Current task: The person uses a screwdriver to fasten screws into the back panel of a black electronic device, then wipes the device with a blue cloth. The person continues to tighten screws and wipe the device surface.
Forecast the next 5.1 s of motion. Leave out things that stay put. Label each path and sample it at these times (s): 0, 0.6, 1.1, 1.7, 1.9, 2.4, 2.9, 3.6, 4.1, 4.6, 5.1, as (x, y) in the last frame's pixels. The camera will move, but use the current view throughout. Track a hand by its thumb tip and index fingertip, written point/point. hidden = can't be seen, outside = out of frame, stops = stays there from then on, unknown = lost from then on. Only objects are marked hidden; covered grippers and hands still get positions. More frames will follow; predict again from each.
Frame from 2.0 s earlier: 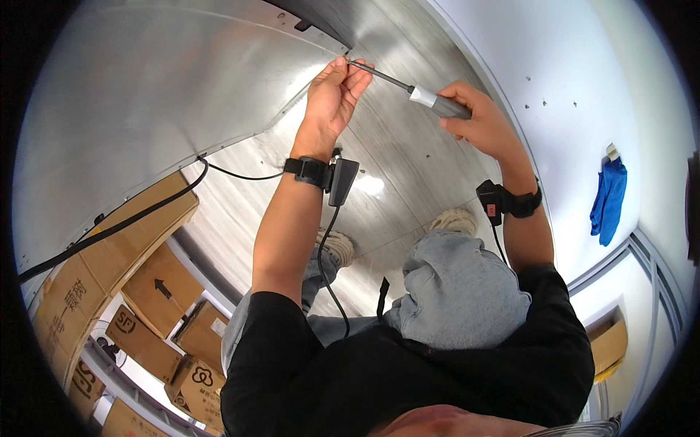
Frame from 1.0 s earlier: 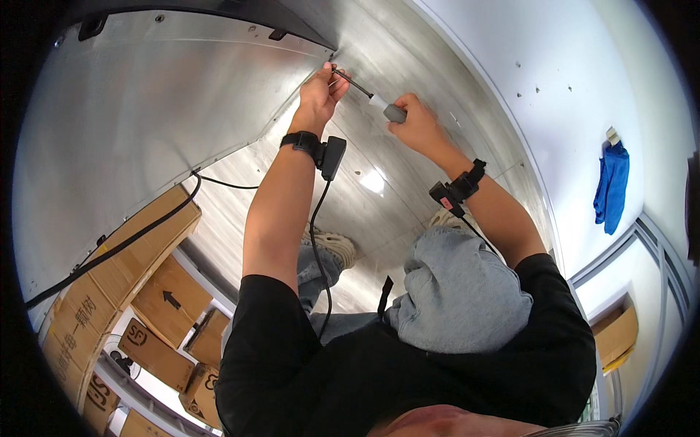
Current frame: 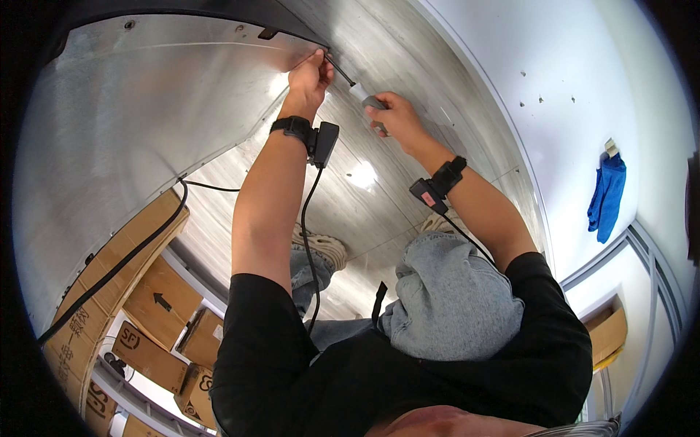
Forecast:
gray and white screwdriver: (359, 92) (359, 90) (359, 88) (359, 92) (358, 91) (359, 89) (360, 90) (362, 90) (364, 94) (474, 112) (578, 153)
left hand: (320, 51)/(325, 52) (326, 59)/(336, 56) (346, 74)/(355, 68) (355, 82)/(356, 72) (356, 85)/(356, 74) (356, 86)/(363, 80) (360, 84)/(362, 78) (357, 78)/(359, 74) (358, 77)/(362, 74) (422, 63)/(427, 63) (509, 67)/(509, 55)
right hand: (367, 108)/(369, 103) (371, 96)/(377, 101) (374, 91)/(373, 104) (365, 109)/(378, 94) (367, 106)/(373, 98) (372, 102)/(372, 102) (372, 102)/(378, 101) (368, 102)/(370, 108) (381, 103)/(376, 120) (484, 139)/(487, 130) (572, 177)/(578, 169)

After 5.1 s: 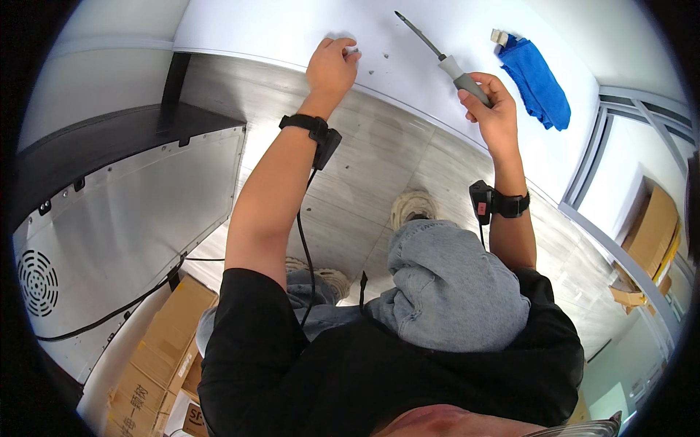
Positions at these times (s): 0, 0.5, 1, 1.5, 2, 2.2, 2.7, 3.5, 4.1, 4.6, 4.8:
gray and white screwdriver: (451, 68) (368, 97) (296, 133) (279, 145) (266, 162) (269, 163) (290, 168) (281, 166) stops
small metal screw: (354, 49) (304, 87) (239, 143) (235, 158) (244, 164) (254, 161) (257, 158) (248, 149) stops
left hand: (357, 53)/(351, 44) (301, 84)/(305, 81) (238, 145)/(243, 140) (234, 159)/(239, 154) (243, 162)/(249, 158) (252, 159)/(257, 156) (255, 154)/(261, 154) (249, 149)/(253, 147) stops
right hand: (459, 92)/(466, 80) (390, 112)/(392, 92) (318, 137)/(313, 122) (298, 148)/(293, 134) (289, 163)/(279, 152) (294, 165)/(282, 149) (303, 177)/(311, 165) (296, 178)/(305, 173) (294, 173)/(302, 171) stops

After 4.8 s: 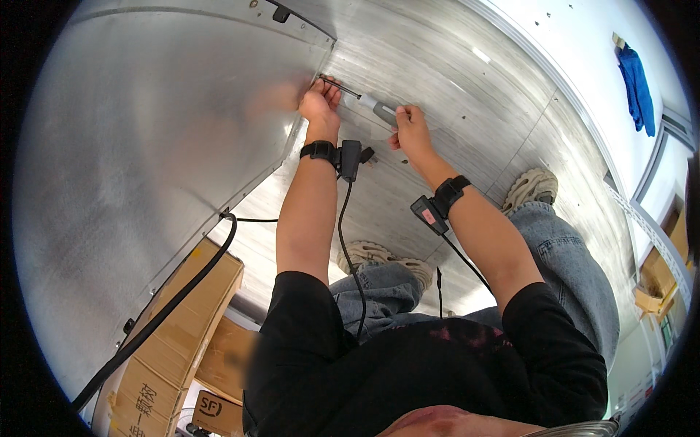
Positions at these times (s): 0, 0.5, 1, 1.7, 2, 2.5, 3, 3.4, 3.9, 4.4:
gray and white screwdriver: (367, 101) (367, 102) (367, 101) (368, 100) (368, 100) (366, 99) (367, 100) (364, 103) (368, 107) (424, 89)
left hand: (318, 81)/(324, 77) (320, 79)/(327, 76) (318, 81)/(325, 77) (319, 80)/(326, 76) (320, 80)/(326, 76) (317, 82)/(323, 79) (320, 79)/(326, 76) (317, 81)/(324, 77) (317, 80)/(324, 76) (336, 69)/(340, 66)
right hand: (391, 112)/(398, 113) (393, 109)/(401, 113) (389, 111)/(398, 109) (395, 106)/(400, 111) (394, 106)/(404, 108) (393, 105)/(401, 112) (388, 108)/(400, 110) (390, 103)/(393, 116) (389, 118)/(393, 129) (444, 115)/(447, 106)

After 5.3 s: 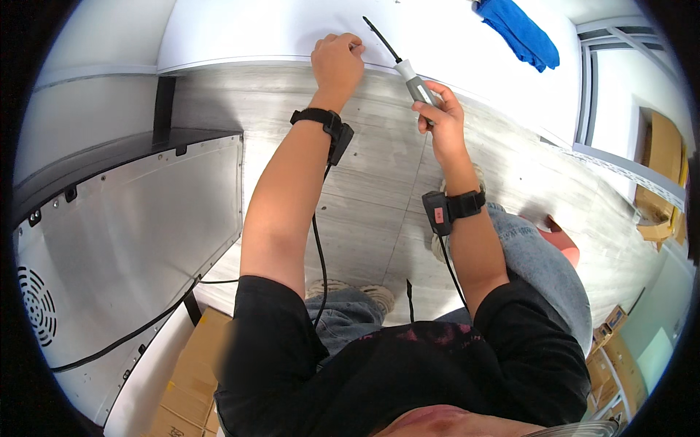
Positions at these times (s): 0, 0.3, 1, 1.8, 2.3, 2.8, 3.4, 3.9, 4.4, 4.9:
gray and white screwdriver: (406, 70) (375, 87) (293, 188) (281, 198) (289, 203) (294, 209) (287, 210) stops
small metal screw: (359, 47) (314, 78) (254, 187) (246, 204) (256, 211) (257, 213) (247, 203) stops
left hand: (362, 48)/(357, 44) (320, 73)/(322, 72) (248, 192)/(250, 188) (247, 204)/(249, 201) (256, 211)/(259, 206) (257, 213)/(260, 209) (250, 202)/(253, 201) (252, 204)/(249, 205) (252, 203)/(253, 201) (250, 203)/(252, 200)
right hand: (417, 104)/(421, 86) (393, 118)/(393, 98) (315, 196)/(309, 184) (304, 202)/(295, 191) (310, 206)/(300, 194) (312, 219)/(305, 204) (304, 221)/(304, 207) (299, 222)/(301, 210) (297, 222)/(300, 210) (298, 212)/(306, 206)

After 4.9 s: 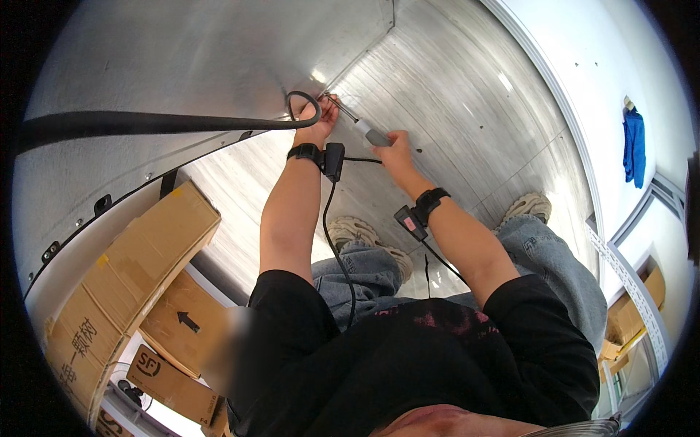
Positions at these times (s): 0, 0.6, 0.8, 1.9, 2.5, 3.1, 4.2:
left hand: (323, 96)/(329, 95) (326, 96)/(327, 96) (325, 97)/(328, 96) (324, 98)/(325, 95) (316, 96)/(314, 96) (324, 99)/(326, 96) (322, 99)/(329, 97)

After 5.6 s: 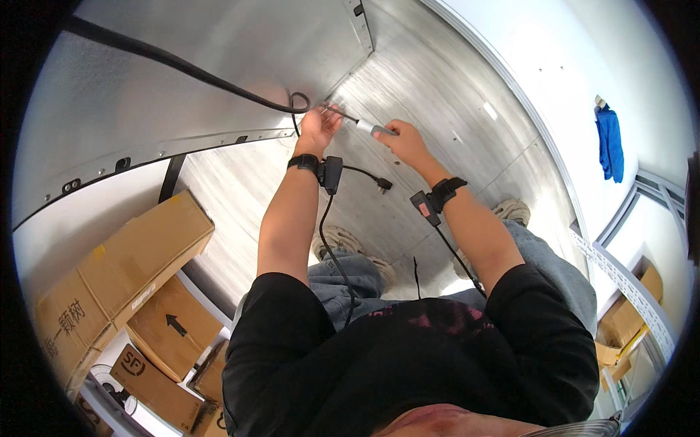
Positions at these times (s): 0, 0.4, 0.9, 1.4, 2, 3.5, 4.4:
gray and white screwdriver: (364, 126) (411, 88) (651, 68) (573, 128) (572, 126) hidden hidden
black power cord: (202, 75) (202, 75) (202, 75) (202, 75) (202, 75) (202, 75) (133, 116)
left hand: (321, 107)/(329, 104) (362, 43)/(375, 42) (611, 14)/(610, 20) (579, 131)/(567, 122) (570, 128)/(563, 118) outside (64, 165)/(42, 156)
right hand: (374, 133)/(384, 139) (416, 101)/(421, 94) (655, 78)/(656, 81) (573, 142)/(575, 137) (573, 142)/(577, 137) unknown

